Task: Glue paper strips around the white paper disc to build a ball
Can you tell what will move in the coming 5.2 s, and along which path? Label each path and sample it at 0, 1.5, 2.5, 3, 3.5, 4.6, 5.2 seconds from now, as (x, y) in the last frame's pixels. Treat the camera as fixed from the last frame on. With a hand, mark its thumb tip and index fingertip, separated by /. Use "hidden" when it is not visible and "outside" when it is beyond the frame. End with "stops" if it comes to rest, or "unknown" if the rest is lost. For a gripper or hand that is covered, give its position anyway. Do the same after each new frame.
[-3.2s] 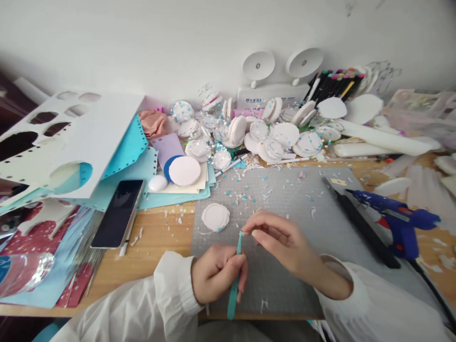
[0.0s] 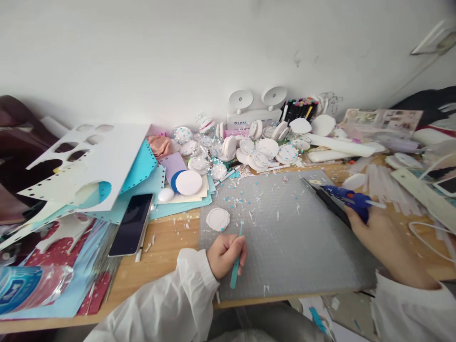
teal tweezers: (237, 258) (234, 251) stops
blue hot glue gun: (351, 200) (280, 206) (280, 206) (282, 207) hidden (280, 208) (280, 210)
left hand: (246, 235)/(241, 264) (241, 230)/(238, 265) stops
right hand: (346, 207)/(354, 212) (280, 216)/(290, 232) (279, 219)/(288, 232) (280, 219)/(286, 231) unknown

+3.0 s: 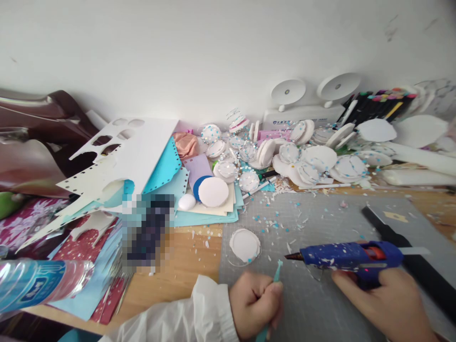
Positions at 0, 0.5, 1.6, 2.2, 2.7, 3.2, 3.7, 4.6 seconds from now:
teal tweezers: (271, 302) (271, 299) (269, 302) (269, 303) (273, 311) outside outside (324, 264)
blue hot glue gun: (349, 257) hidden (351, 262) (349, 264) (399, 252) (438, 255) stops
tiny white paper piece: (280, 263) (279, 262) (280, 261) (280, 262) (280, 261) (284, 279) (281, 262) (277, 237)
left hand: (282, 279)/(271, 326) (279, 276)/(269, 325) (282, 277)/(269, 324) (284, 278)/(269, 323) (288, 284)/(274, 331) (299, 304)/outside (307, 298)/(327, 339) (261, 289)/(254, 226)

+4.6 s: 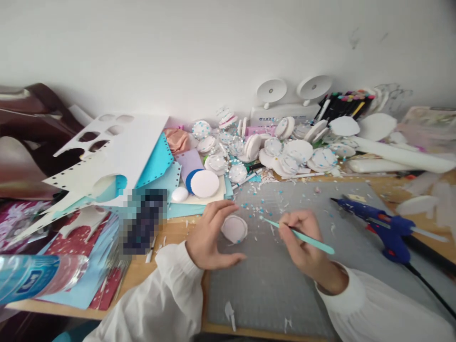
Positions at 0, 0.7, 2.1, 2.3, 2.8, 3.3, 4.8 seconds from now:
teal tweezers: (298, 235) (302, 245) (297, 236) (295, 236) (299, 219) (296, 215) (291, 216)
white paper disc with strips: (234, 228) (242, 237) (244, 236) (243, 237) (238, 233) (237, 229) (237, 229)
tiny white paper piece: (261, 218) (260, 236) (259, 236) hidden hidden hidden hidden
left hand: (247, 261)/(241, 209) (246, 258)/(243, 217) (250, 256)/(243, 223) (248, 257)/(241, 223) (245, 252)/(243, 212) (251, 272)/(246, 211) (155, 232)/(134, 213)
right hand: (283, 227)/(290, 227) (283, 236)/(291, 239) (281, 230)/(289, 234) (280, 229)/(288, 232) (285, 212)/(294, 217) (281, 210)/(290, 216) (276, 210)/(285, 216)

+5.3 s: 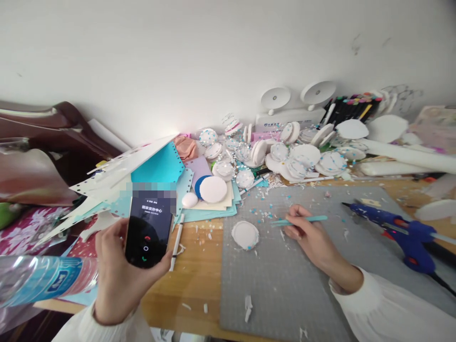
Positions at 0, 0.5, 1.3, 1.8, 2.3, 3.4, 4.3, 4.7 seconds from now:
teal tweezers: (300, 220) (300, 221) (301, 221) (320, 220) (344, 220) (292, 228) (288, 231) (291, 225)
white paper disc with strips: (245, 235) (245, 235) (245, 235) (245, 235) (255, 231) (245, 235) (244, 231) (244, 231)
right hand: (285, 214)/(294, 221) (285, 214)/(294, 221) (286, 215)/(295, 221) (304, 212)/(314, 218) (328, 212)/(334, 218) (277, 224)/(278, 226) (277, 229)/(276, 231) (278, 222)/(278, 222)

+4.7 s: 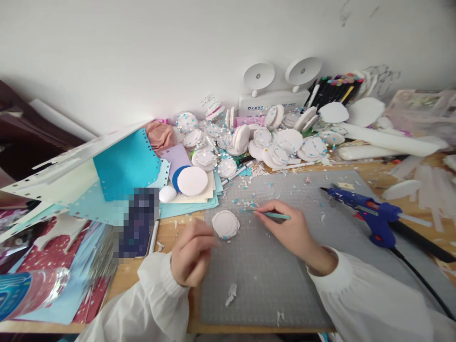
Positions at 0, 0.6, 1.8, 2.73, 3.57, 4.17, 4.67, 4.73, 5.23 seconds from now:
teal tweezers: (271, 215) (279, 223) (284, 238) (301, 242) (225, 298) (231, 276) (228, 270) (228, 269) (233, 273)
blue hot glue gun: (370, 210) (370, 210) (370, 210) (370, 210) (370, 210) (371, 186) (293, 215) (293, 215) (295, 221)
tiny blue paper piece: hidden hidden (248, 253) (254, 233) (230, 243) (238, 235) (238, 234) (239, 234) (245, 243)
left hand: (208, 248)/(221, 248) (236, 253)/(244, 247) (248, 256)/(246, 259) (254, 259)/(260, 262) (237, 268)/(229, 292) (247, 256)/(230, 274) (242, 252)/(226, 273) (242, 253)/(225, 273) (241, 266)/(223, 274)
right hand: (258, 213)/(258, 213) (275, 222)/(278, 223) (275, 238)/(283, 241) (284, 245)/(290, 249) (382, 240)/(398, 235) (348, 203)/(372, 206) (285, 224)/(296, 227) (287, 224)/(298, 229) (289, 225)/(301, 234)

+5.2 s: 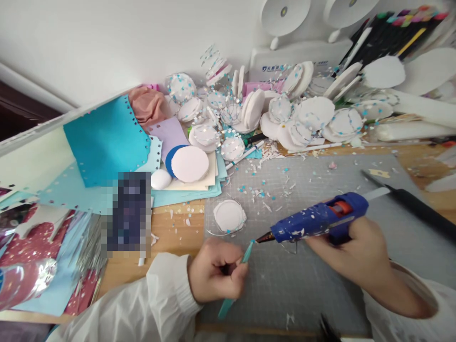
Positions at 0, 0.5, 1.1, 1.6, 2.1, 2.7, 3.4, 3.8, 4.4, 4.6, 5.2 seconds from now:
teal tweezers: (237, 278) (238, 280) (238, 279) (242, 286) (266, 317) (306, 313) (340, 248) (347, 284) (338, 294) (335, 297) (321, 305)
blue hot glue gun: (318, 219) (317, 220) (319, 223) (394, 196) (403, 204) stops
white paper disc with strips: (229, 216) (229, 216) (229, 216) (229, 216) (229, 216) (229, 216) (240, 231) (242, 239) stops
tiny blue paper piece: (253, 242) (253, 243) (253, 243) (248, 240) (249, 247) (257, 240) (268, 229) (265, 245) (263, 243) stops
left hand: (247, 270)/(226, 279) (247, 271)/(225, 278) (247, 271)/(225, 279) (258, 268)/(236, 291) (263, 275)/(272, 313) (261, 262)/(264, 287) (243, 259)/(237, 202) (249, 260)/(241, 210) (251, 260)/(244, 212) stops
right hand: (310, 224)/(325, 235) (309, 223)/(327, 239) (305, 225)/(321, 227) (374, 204)/(402, 212) (420, 257)/outside (288, 284)/(282, 297) (319, 235)/(334, 241) (315, 260)/(348, 291) unknown

